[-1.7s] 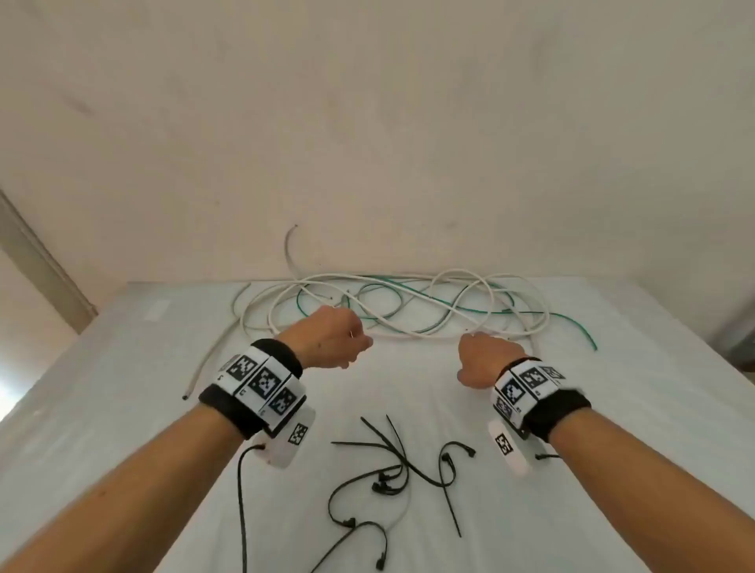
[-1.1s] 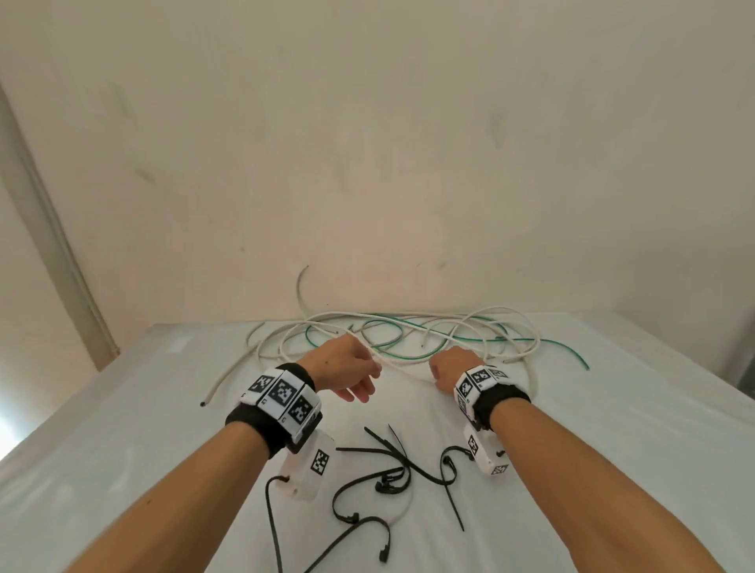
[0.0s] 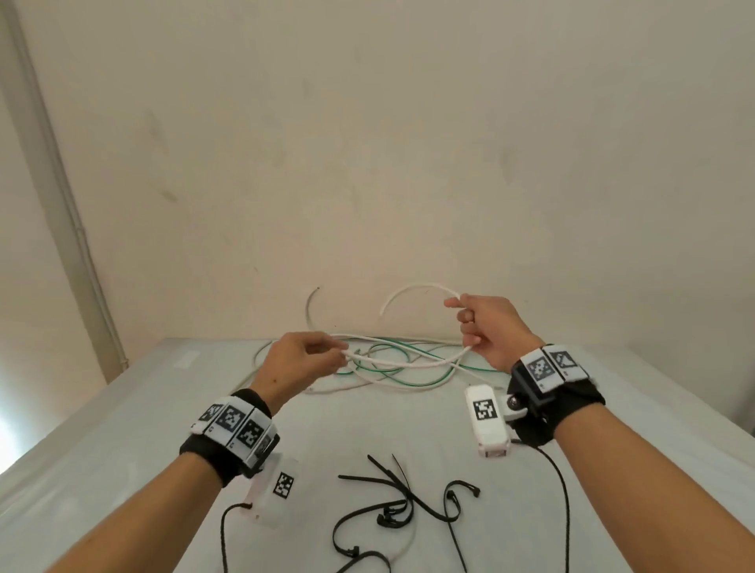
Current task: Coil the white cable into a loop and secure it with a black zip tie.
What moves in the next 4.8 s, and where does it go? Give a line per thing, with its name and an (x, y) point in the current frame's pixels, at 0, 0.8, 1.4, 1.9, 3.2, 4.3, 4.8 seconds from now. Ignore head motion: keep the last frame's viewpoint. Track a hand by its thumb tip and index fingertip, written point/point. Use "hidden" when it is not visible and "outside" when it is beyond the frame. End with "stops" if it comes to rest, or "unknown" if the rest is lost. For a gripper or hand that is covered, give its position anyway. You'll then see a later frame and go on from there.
white cable: (431, 364) (383, 351) (379, 343) (390, 323) (375, 284) (367, 302) (368, 307)
left hand: (343, 355)/(349, 350) (366, 312)/(375, 308) (363, 296)/(374, 327) (353, 302)/(369, 309) (353, 243)/(354, 264) (357, 280)/(374, 281) (338, 288)/(365, 283)
right hand: (466, 300)/(448, 306) (380, 307)/(377, 326) (394, 284)/(391, 291) (405, 285)/(411, 281) (374, 273)/(394, 281) (367, 320)/(370, 308) (379, 291)/(397, 277)

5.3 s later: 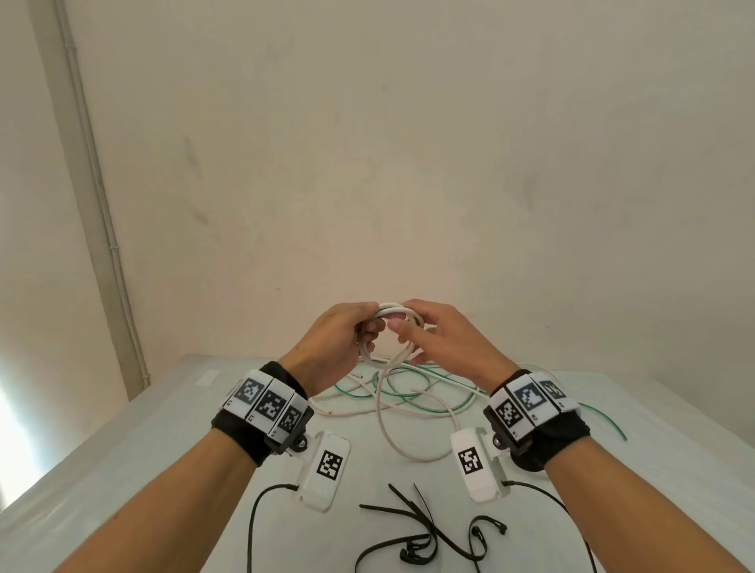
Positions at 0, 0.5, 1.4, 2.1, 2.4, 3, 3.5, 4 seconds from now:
white cable: (392, 337) (404, 324) (411, 330) (400, 326) (402, 299) (378, 279) (378, 302) (389, 308)
left hand: (371, 306)/(394, 317) (377, 328)/(420, 308) (379, 308)/(395, 301) (391, 281)/(400, 313) (382, 251)/(385, 274) (383, 239)/(378, 246) (376, 287)/(371, 298) (384, 273)/(403, 299)
right hand: (394, 317)/(389, 322) (414, 294)/(395, 309) (389, 289)/(393, 296) (395, 284)/(394, 305) (409, 284)/(406, 286) (396, 316)/(382, 301) (408, 291)/(404, 292) (417, 280)/(400, 265)

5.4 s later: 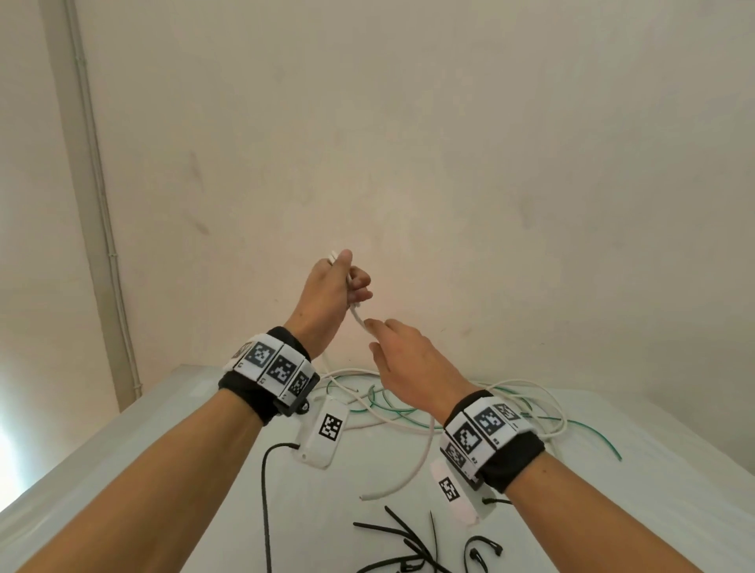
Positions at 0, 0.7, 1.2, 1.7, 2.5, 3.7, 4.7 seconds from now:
white cable: (352, 298) (361, 322) (377, 345) (383, 326) (396, 329) (417, 317) (404, 329)
left hand: (346, 249)/(355, 273) (369, 314)/(356, 320) (395, 332)/(362, 353) (371, 281)/(357, 308) (388, 287)/(404, 320) (379, 321)/(401, 329) (384, 306)/(402, 321)
right hand: (373, 343)/(362, 321) (393, 339)/(382, 329) (435, 342)/(409, 329) (410, 306)/(395, 322) (403, 309)/(384, 310) (445, 301)/(428, 311) (427, 304)/(407, 318)

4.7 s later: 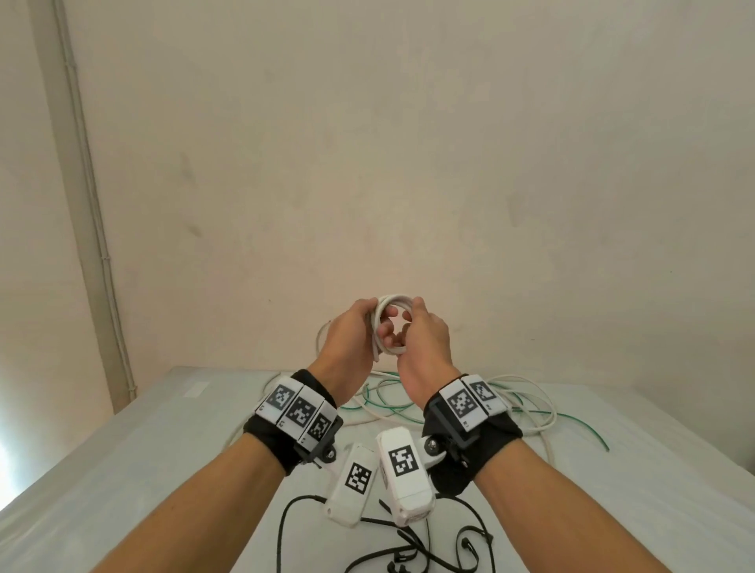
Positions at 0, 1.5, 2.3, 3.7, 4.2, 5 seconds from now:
white cable: (394, 325) (402, 353) (433, 396) (410, 428) (406, 418) (407, 417)
black zip tie: (435, 559) (435, 559) (435, 559) (396, 403) (391, 389) (393, 380)
left hand: (374, 303)/(392, 317) (386, 337)/(388, 347) (382, 469)/(405, 480) (378, 381)/(381, 393) (381, 364)/(380, 363) (403, 385)/(399, 370)
right hand: (416, 301)/(397, 315) (408, 316)/(403, 337) (435, 358)/(440, 379) (409, 386)/(410, 409) (408, 378)/(393, 395) (409, 372)/(403, 392)

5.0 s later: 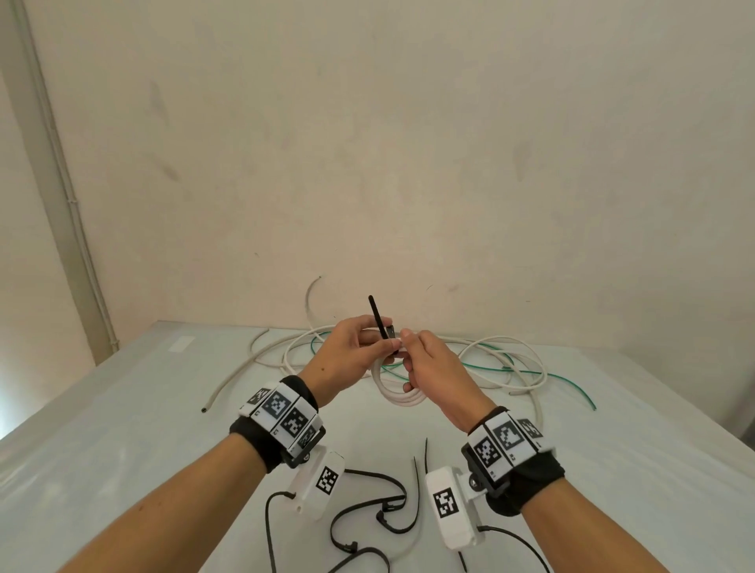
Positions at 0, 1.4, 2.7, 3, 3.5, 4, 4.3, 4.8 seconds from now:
black zip tie: (387, 334) (397, 334) (396, 339) (395, 343) (389, 338) (397, 327) stops
left hand: (396, 341)/(393, 326) (386, 342)/(408, 341) (391, 340)/(408, 328) (390, 341)/(408, 330) (380, 344)/(394, 319) (348, 353)/(337, 373) (351, 361)/(360, 362) (375, 340)/(383, 340)
right hand: (404, 328)/(397, 349) (403, 327)/(393, 339) (400, 331)/(389, 346) (397, 334)/(387, 348) (391, 333)/(384, 352) (405, 322)/(394, 333) stops

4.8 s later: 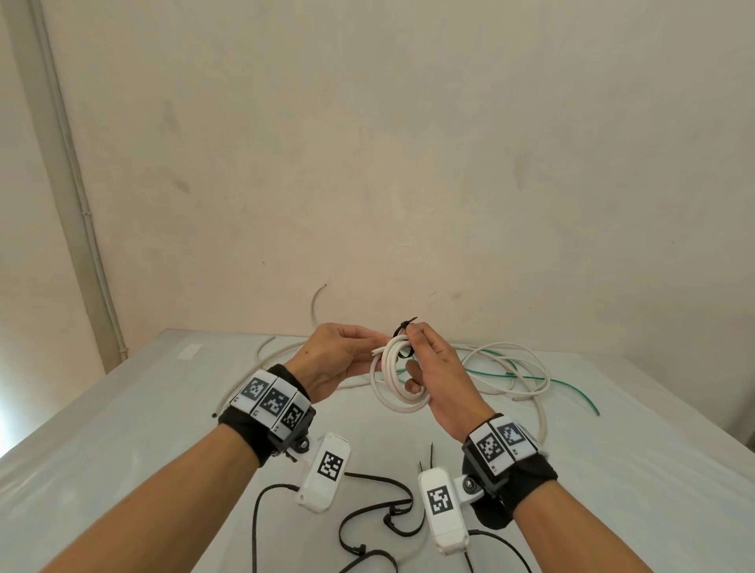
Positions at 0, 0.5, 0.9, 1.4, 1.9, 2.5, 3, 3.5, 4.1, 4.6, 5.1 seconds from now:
white cable: (399, 375) (407, 373) (410, 365) (410, 364) (417, 360) (418, 371) (417, 373) (411, 375) (409, 374) (416, 374) (393, 385)
black zip tie: (402, 332) (405, 330) (414, 326) (414, 324) (424, 323) (417, 334) (413, 336) (406, 340) (403, 346) (415, 327) (410, 335)
left hand: (382, 346)/(389, 346) (385, 347)/(400, 342) (383, 368)/(399, 336) (384, 369)/(400, 335) (394, 344)/(400, 330) (410, 356)/(407, 344) (408, 356)/(413, 327) (400, 347)/(399, 342) (411, 318)/(410, 323) (414, 314)/(412, 309) (400, 358)/(419, 351)
right hand: (409, 327)/(401, 340) (413, 327)/(402, 341) (420, 322)/(410, 336) (421, 319)/(411, 336) (429, 317)/(416, 330) (421, 328)/(410, 341) (418, 330)/(415, 326) (408, 334)/(406, 334) (406, 331)/(403, 331) (413, 331)/(412, 335) (401, 343)/(402, 340)

